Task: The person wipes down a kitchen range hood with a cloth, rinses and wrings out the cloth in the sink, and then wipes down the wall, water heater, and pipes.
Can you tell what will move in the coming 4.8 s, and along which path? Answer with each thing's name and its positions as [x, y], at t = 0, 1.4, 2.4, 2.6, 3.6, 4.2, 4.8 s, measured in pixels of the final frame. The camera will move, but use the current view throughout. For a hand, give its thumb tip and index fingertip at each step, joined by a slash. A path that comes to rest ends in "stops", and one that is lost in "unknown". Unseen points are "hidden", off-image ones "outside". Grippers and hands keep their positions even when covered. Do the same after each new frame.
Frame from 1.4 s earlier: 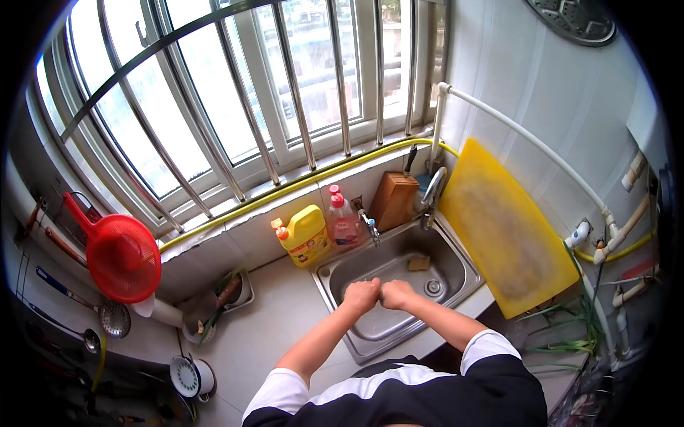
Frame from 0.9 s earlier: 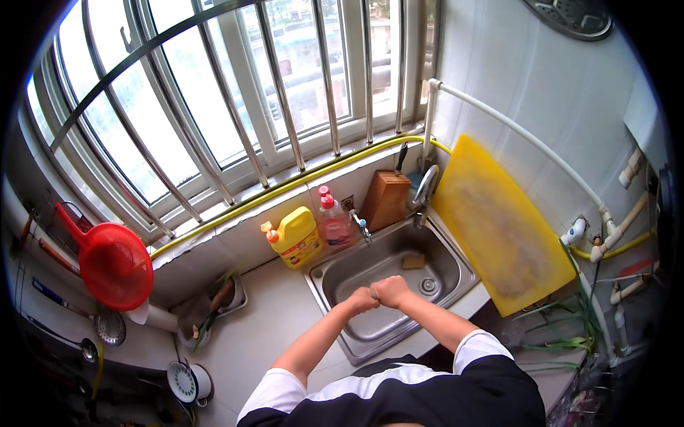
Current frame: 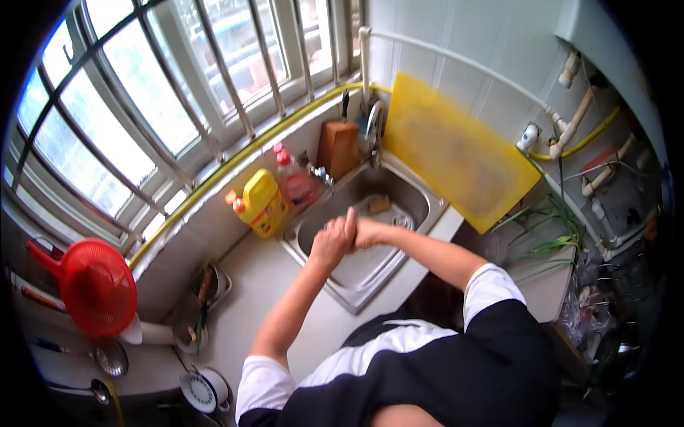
gray-purple cleaning cloth: hidden [386, 221] [428, 189] [433, 184] [413, 175] [433, 138] [425, 44]
left hand: [345, 233]/[348, 209] [380, 222]/[371, 206] [415, 180]/[414, 178] [414, 171]/[408, 171] [381, 161]/[377, 162] [430, 130]/[430, 130] [426, 46]/[425, 41]
right hand: [347, 253]/[344, 241] [404, 205]/[397, 202] [450, 162]/[450, 171] [456, 147]/[450, 155] [442, 160]/[444, 159] [440, 137]/[430, 133] [487, 89]/[492, 70]

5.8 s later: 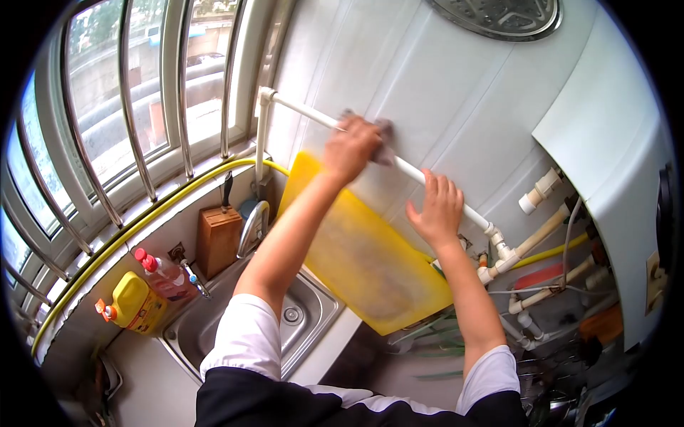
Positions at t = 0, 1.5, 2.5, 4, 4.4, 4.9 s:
gray-purple cleaning cloth: [374, 139] [306, 124] [273, 133] [452, 186] [482, 212] [550, 223]
left hand: [375, 141]/[376, 133] [331, 126]/[322, 122] [284, 121]/[282, 129] [452, 203]/[461, 186] [467, 220]/[489, 210] [538, 238]/[553, 212]
right hand: [412, 201]/[425, 171] [413, 197]/[423, 170] [411, 199]/[423, 170] [512, 274]/[525, 261] [502, 273]/[520, 255] [502, 275]/[511, 262]

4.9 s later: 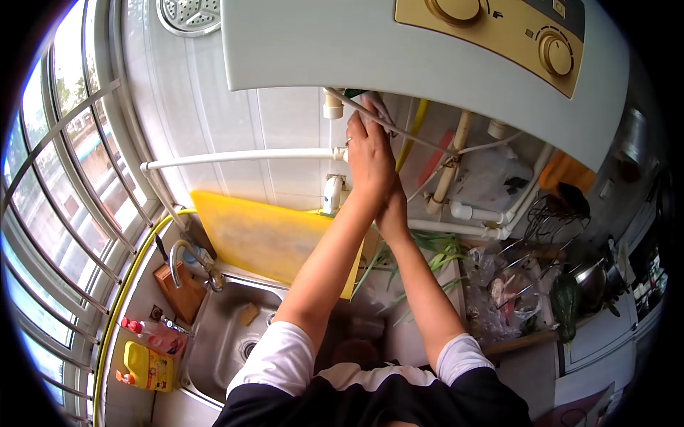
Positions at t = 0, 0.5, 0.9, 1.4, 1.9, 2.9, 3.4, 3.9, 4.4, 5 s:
gray-purple cleaning cloth: [375, 108] [335, 183] [239, 144] outside hidden hidden hidden hidden hidden [607, 121]
left hand: [379, 130]/[365, 97] [336, 205]/[345, 182] [257, 171]/[226, 143] [438, 46]/outside unknown
right hand: [371, 185]/[375, 168] [381, 197]/[379, 164] [420, 207]/[412, 189] [568, 152]/[572, 131] unknown

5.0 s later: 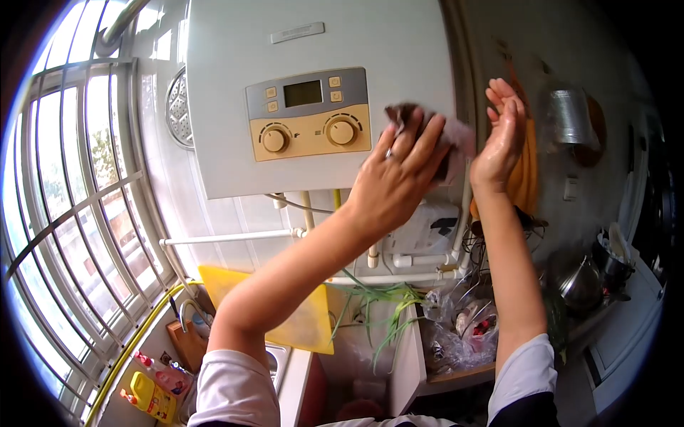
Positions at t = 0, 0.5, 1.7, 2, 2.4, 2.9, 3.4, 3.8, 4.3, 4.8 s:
gray-purple cleaning cloth: [436, 137] [282, 173] [299, 158] [277, 157] [270, 80] [284, 75] [366, 78] [330, 63] [323, 74] [256, 71]
left hand: [430, 181]/[439, 149] [288, 193]/[290, 170] [311, 194]/[313, 165] [277, 187]/[284, 158] [267, 106]/[273, 81] [264, 107]/[278, 78] [349, 100]/[365, 86] [305, 91]/[333, 68] [284, 88]/[319, 74] [240, 91]/[256, 71]
right hand: [513, 104]/[495, 83] [408, 106]/[415, 77] [405, 116]/[411, 79] [404, 117]/[407, 78] [404, 116]/[405, 78] unknown

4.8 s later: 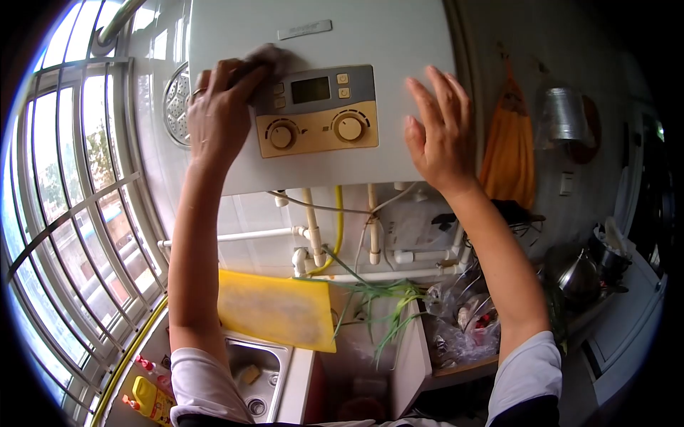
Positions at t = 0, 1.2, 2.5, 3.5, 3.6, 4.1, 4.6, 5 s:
gray-purple cleaning cloth: [262, 67] [340, 61] [355, 98] [312, 82] [315, 91] [387, 127] [367, 105] [372, 104]
left hand: [246, 87]/[262, 68] [330, 63]/[326, 58] [335, 122]/[351, 108] [299, 114]/[319, 92] [304, 122]/[325, 101] [375, 159]/[378, 136] [377, 149]/[374, 117] [370, 143]/[372, 117]

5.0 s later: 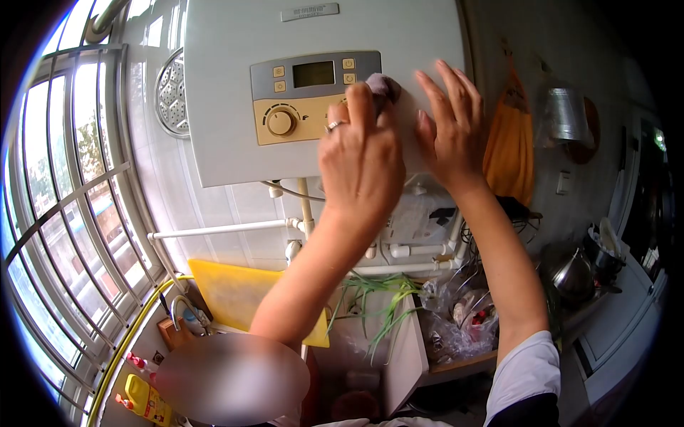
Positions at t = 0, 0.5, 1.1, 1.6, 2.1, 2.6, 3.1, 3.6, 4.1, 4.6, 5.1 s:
gray-purple cleaning cloth: [381, 91] [356, 76] [320, 130] [250, 131] [241, 64] [251, 14] [247, 9] [250, 32] [250, 18] [229, 5] [240, 4]
left hand: [376, 132]/[380, 104] [368, 115]/[363, 95] [329, 173]/[330, 129] [265, 164]/[259, 123] [232, 82]/[228, 59] [237, 36]/[245, 10] [238, 32]/[254, 9] [236, 56]/[255, 33] [239, 38]/[253, 17] outside outside
right hand: [424, 111]/[422, 76] [425, 112]/[424, 77] [425, 112]/[419, 75] [425, 115]/[417, 76] [423, 113]/[415, 74] [421, 76]/[415, 44] [415, 70]/[410, 36] [416, 43]/[415, 15] [413, 42]/[412, 12] stops

